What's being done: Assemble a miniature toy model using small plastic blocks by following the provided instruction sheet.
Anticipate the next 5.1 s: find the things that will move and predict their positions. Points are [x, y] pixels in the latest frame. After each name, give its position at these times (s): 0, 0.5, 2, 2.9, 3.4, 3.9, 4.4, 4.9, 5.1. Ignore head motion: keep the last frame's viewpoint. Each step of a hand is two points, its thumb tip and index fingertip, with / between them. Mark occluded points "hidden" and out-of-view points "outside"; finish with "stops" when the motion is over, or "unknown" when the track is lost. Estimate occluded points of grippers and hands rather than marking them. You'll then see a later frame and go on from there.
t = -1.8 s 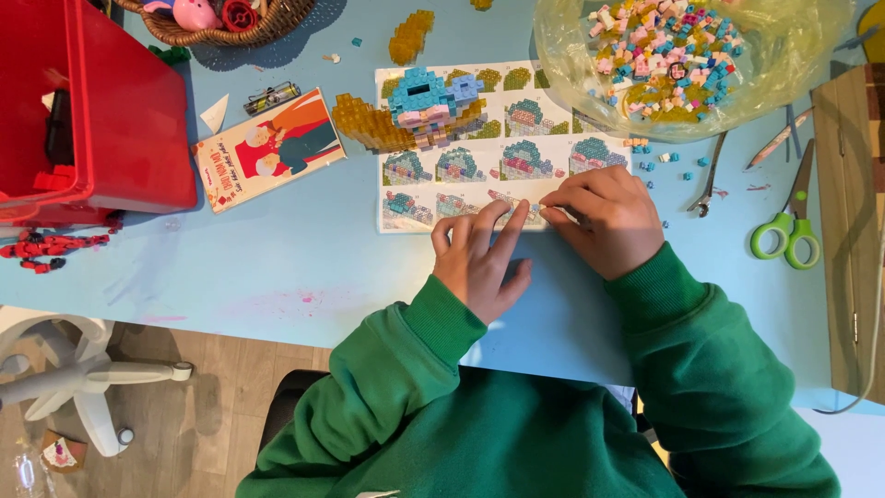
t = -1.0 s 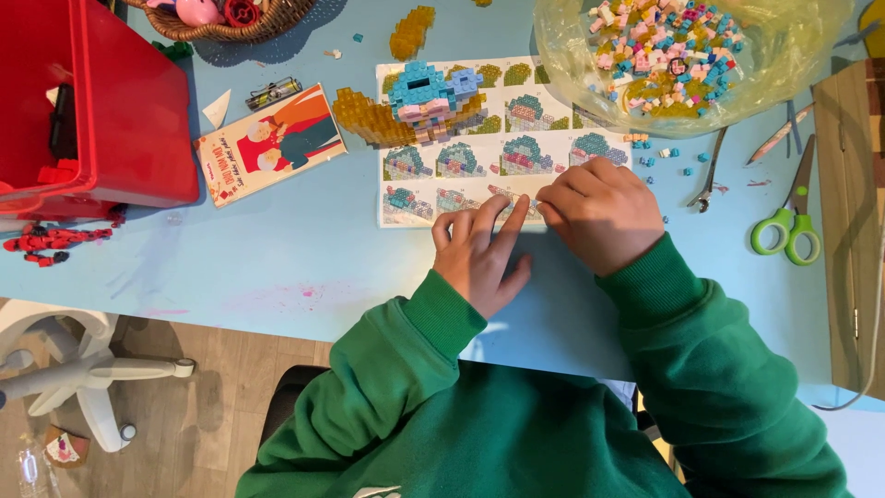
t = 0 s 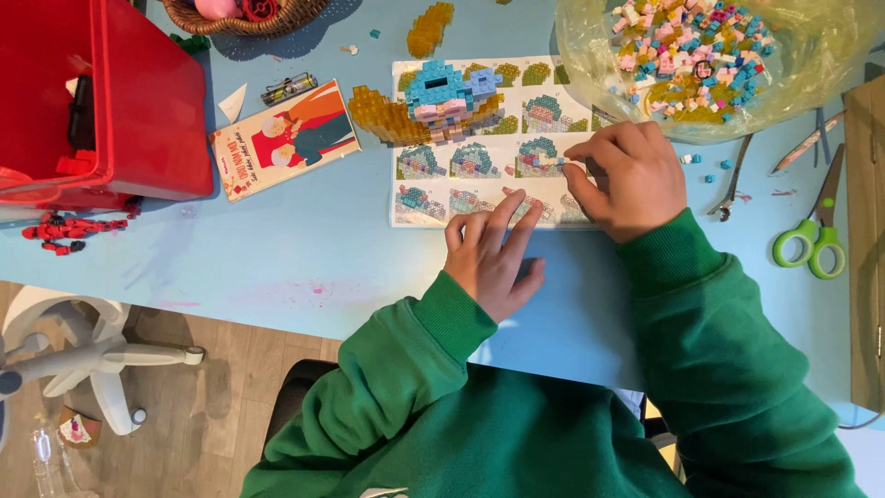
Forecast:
left hand: [539, 259]/[538, 206] [540, 259]/[536, 207] [539, 259]/[535, 209] [537, 259]/[533, 209] [538, 258]/[533, 209] [538, 258]/[534, 208] [537, 256]/[533, 204] [525, 266]/[526, 219] [528, 273]/[526, 226]

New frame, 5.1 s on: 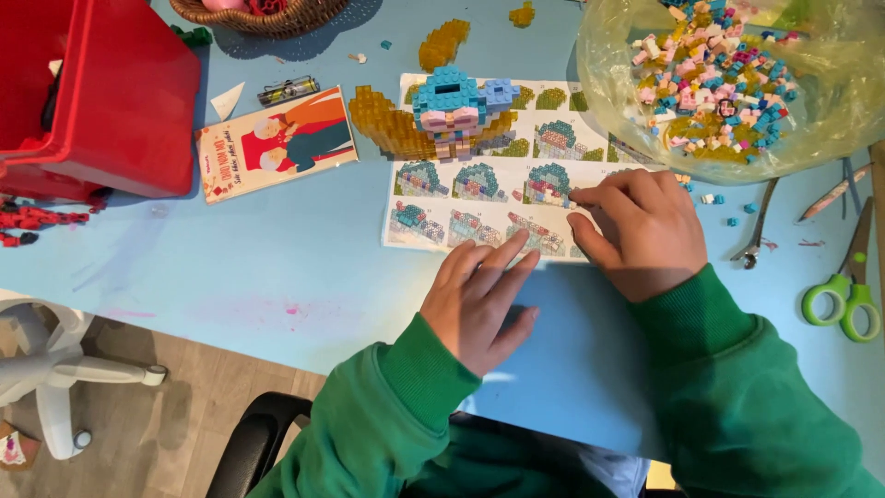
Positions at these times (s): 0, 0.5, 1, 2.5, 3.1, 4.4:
small white and blue block assembly: [555, 198] [550, 196] [551, 199] [525, 230] [506, 246] [514, 261]
tiny light blue block: hidden hidden hidden [541, 236] [520, 251] [528, 261]
left hand: [533, 308]/[534, 256] [537, 303]/[534, 248] [538, 304]/[535, 250] [506, 267]/[495, 237] [500, 261]/[490, 252] [510, 271]/[502, 263]
right hand: [578, 214]/[580, 199] [568, 199]/[572, 192] [568, 202]/[570, 194] [545, 235]/[549, 225] [528, 252]/[527, 243] [526, 267]/[530, 255]

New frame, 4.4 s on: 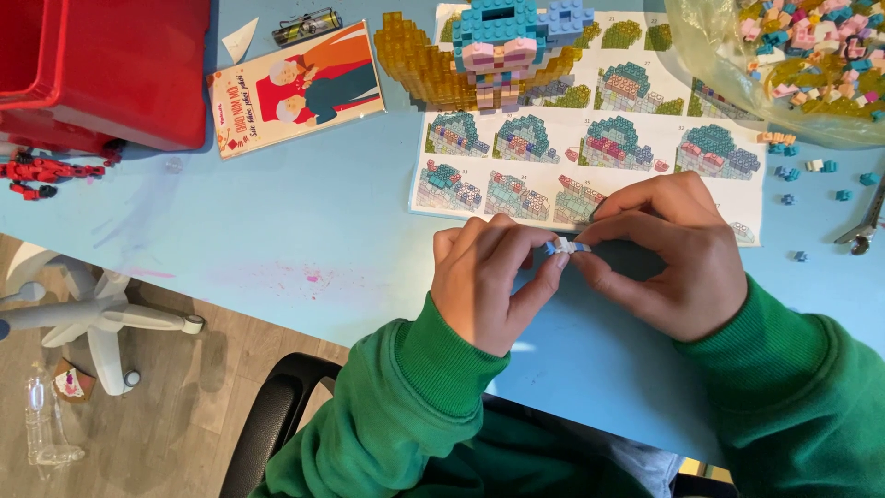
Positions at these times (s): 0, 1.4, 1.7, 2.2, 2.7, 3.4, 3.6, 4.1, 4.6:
left hand: [560, 259]/[549, 248] [550, 254]/[544, 255] [556, 255]/[539, 255] [561, 259]/[545, 250] [564, 263]/[545, 256] [562, 262]/[546, 260] [557, 260]/[544, 259] [564, 270]/[545, 273] [561, 267]/[543, 268]

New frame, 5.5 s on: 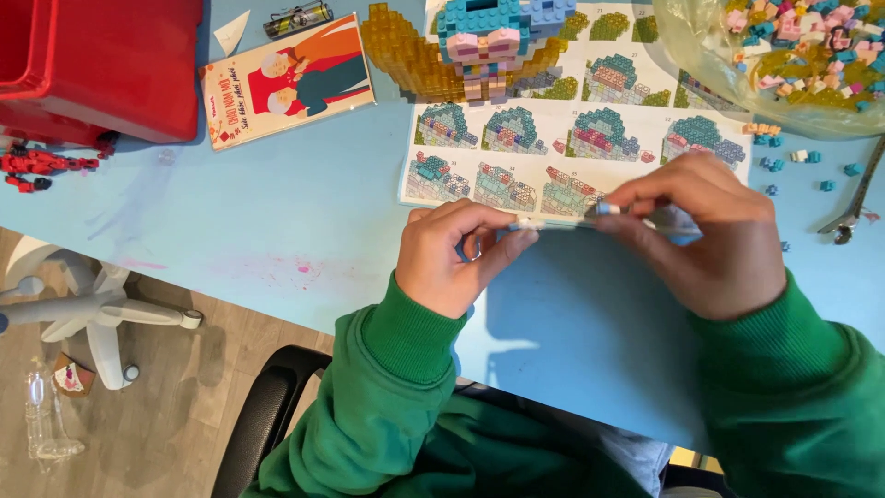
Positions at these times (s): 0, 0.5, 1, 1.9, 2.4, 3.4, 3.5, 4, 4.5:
small white and blue block assembly: [527, 224] [560, 199] [563, 200] [554, 203] [552, 205] [555, 207] [557, 209] [566, 201] [564, 196]
tiny light blue block: [607, 209] [593, 196] [580, 184] [564, 193] [562, 194] hidden hidden [559, 202] [562, 192]
left hand: [530, 236]/[510, 240] [553, 203]/[551, 177] [548, 206]/[535, 160] [541, 201]/[539, 200] [541, 201]/[536, 202] [539, 204]/[536, 207] [544, 207]/[536, 208] [544, 234]/[549, 202] [543, 244]/[545, 218]
right hand: [600, 225]/[617, 204] [579, 195]/[589, 162] [588, 186]/[595, 171] [576, 192]/[578, 193] [573, 191]/[581, 191] [562, 201]/[584, 198] [564, 201]/[583, 199] [585, 163]/[577, 166] [566, 209]/[578, 176]

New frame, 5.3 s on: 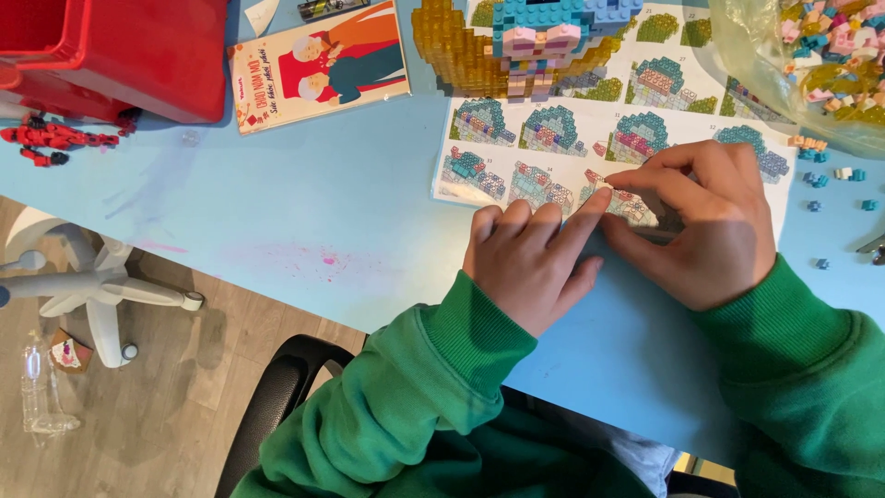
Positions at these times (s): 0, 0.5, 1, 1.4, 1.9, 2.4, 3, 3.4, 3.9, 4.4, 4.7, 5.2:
left hand: [594, 250]/[603, 194] [598, 255]/[601, 195] [598, 259]/[593, 200] [596, 259]/[594, 201] [595, 259]/[593, 199] [595, 259]/[603, 193] [597, 258]/[602, 193] [596, 258]/[593, 192] [592, 258]/[598, 199] [590, 255]/[568, 190] [588, 251]/[571, 204] [582, 253]/[594, 202]
right hand: [605, 214]/[615, 175] [603, 214]/[622, 174] [602, 211]/[629, 168] [605, 207]/[627, 170] [604, 210]/[630, 169] [606, 212]/[621, 172] [606, 211]/[619, 172] [601, 213]/[622, 175] [600, 212]/[631, 199] [601, 217]/[628, 207] [605, 217]/[631, 189] [627, 222]/[641, 170]

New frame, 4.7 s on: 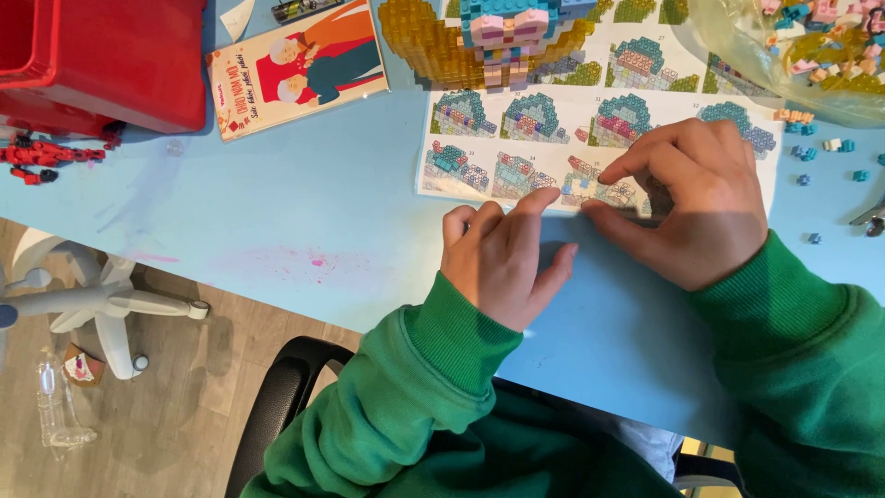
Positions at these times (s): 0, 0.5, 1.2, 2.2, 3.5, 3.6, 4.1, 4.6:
left hand: [571, 241]/[551, 195] [566, 243]/[573, 191] [575, 245]/[568, 182] [588, 257]/[573, 184] [622, 175]/[641, 125] [622, 179]/[643, 122] [619, 177]/[639, 126] [608, 168]/[626, 144]
right hand: [588, 206]/[612, 176] [609, 210]/[620, 156] outside [837, 245]/[836, 223] outside outside outside outside

